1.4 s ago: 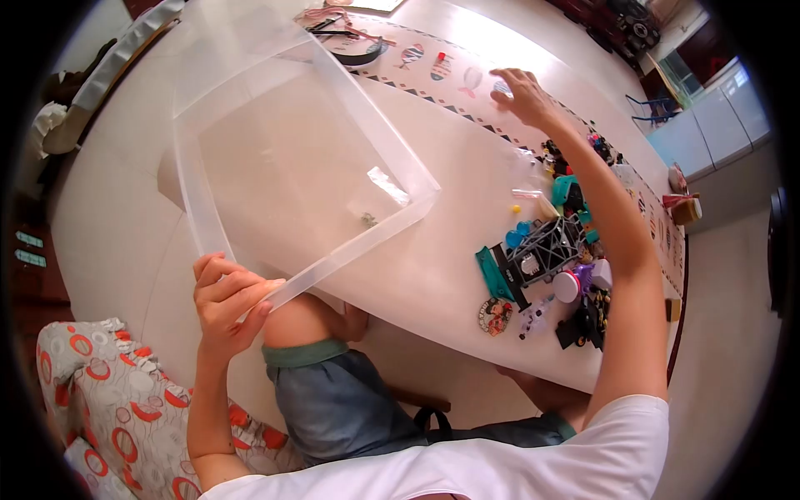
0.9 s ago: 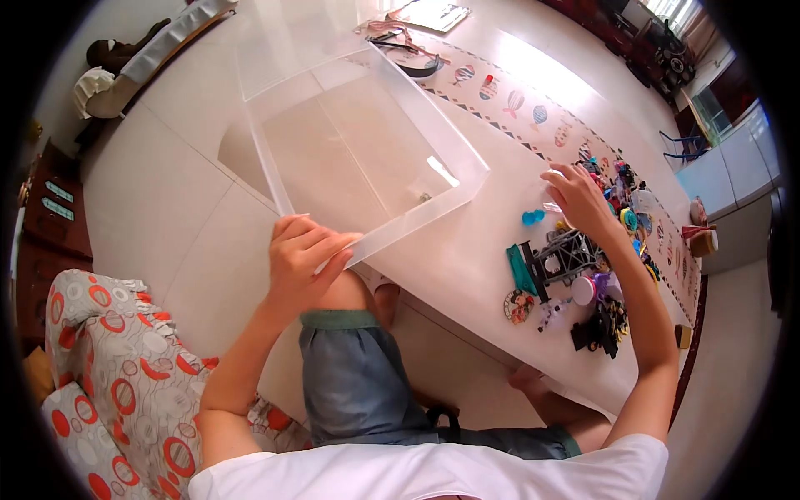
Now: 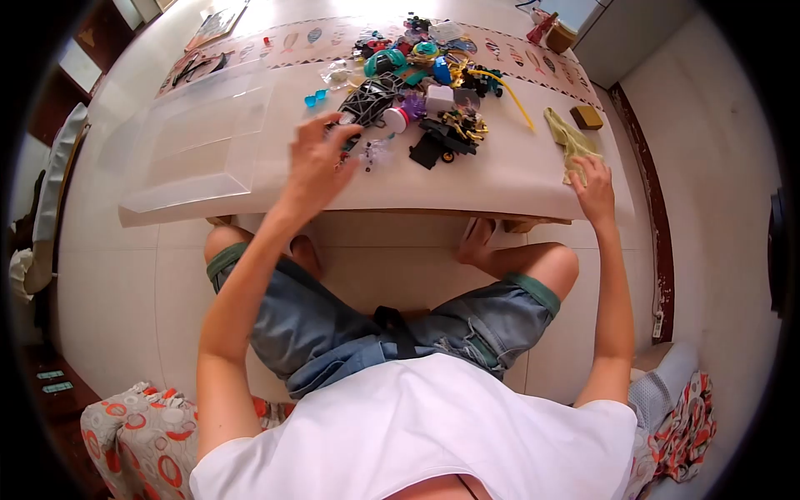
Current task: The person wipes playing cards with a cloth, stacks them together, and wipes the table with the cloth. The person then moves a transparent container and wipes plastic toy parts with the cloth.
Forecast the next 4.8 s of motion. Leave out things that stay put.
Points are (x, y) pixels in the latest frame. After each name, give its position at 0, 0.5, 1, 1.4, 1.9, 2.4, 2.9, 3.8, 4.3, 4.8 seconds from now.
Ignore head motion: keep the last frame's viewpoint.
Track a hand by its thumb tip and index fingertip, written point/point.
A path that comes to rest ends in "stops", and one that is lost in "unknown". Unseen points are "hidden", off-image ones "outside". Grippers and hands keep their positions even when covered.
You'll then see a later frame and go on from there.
yellow-green cloth: (571, 141) (568, 140) (590, 130) (529, 74) (468, 145) (419, 120) (397, 139) (446, 137) (560, 148) (560, 148)
large black plastic toy part: (448, 135) (454, 117) (387, 104) (386, 100) (397, 159) (389, 157) (379, 171) (359, 120) (296, 130) (252, 118)
left hand: (351, 161)/(356, 127) (444, 123)/(445, 106) (372, 86)/(404, 86) (357, 82)/(403, 85) (372, 121)/(419, 130) (369, 115)/(408, 132) (356, 113)/(398, 125) (325, 85)/(381, 92) (260, 89)/(307, 68) (244, 101)/(273, 89)
right hand: (573, 174)/(577, 160) (585, 160)/(588, 161) (646, 141)/(630, 123) (579, 68)/(578, 50) (401, 163)/(416, 132) (387, 114)/(394, 83) (391, 125)/(382, 102) (429, 120)/(429, 102) (428, 202)/(430, 180) (392, 275)/(395, 270)

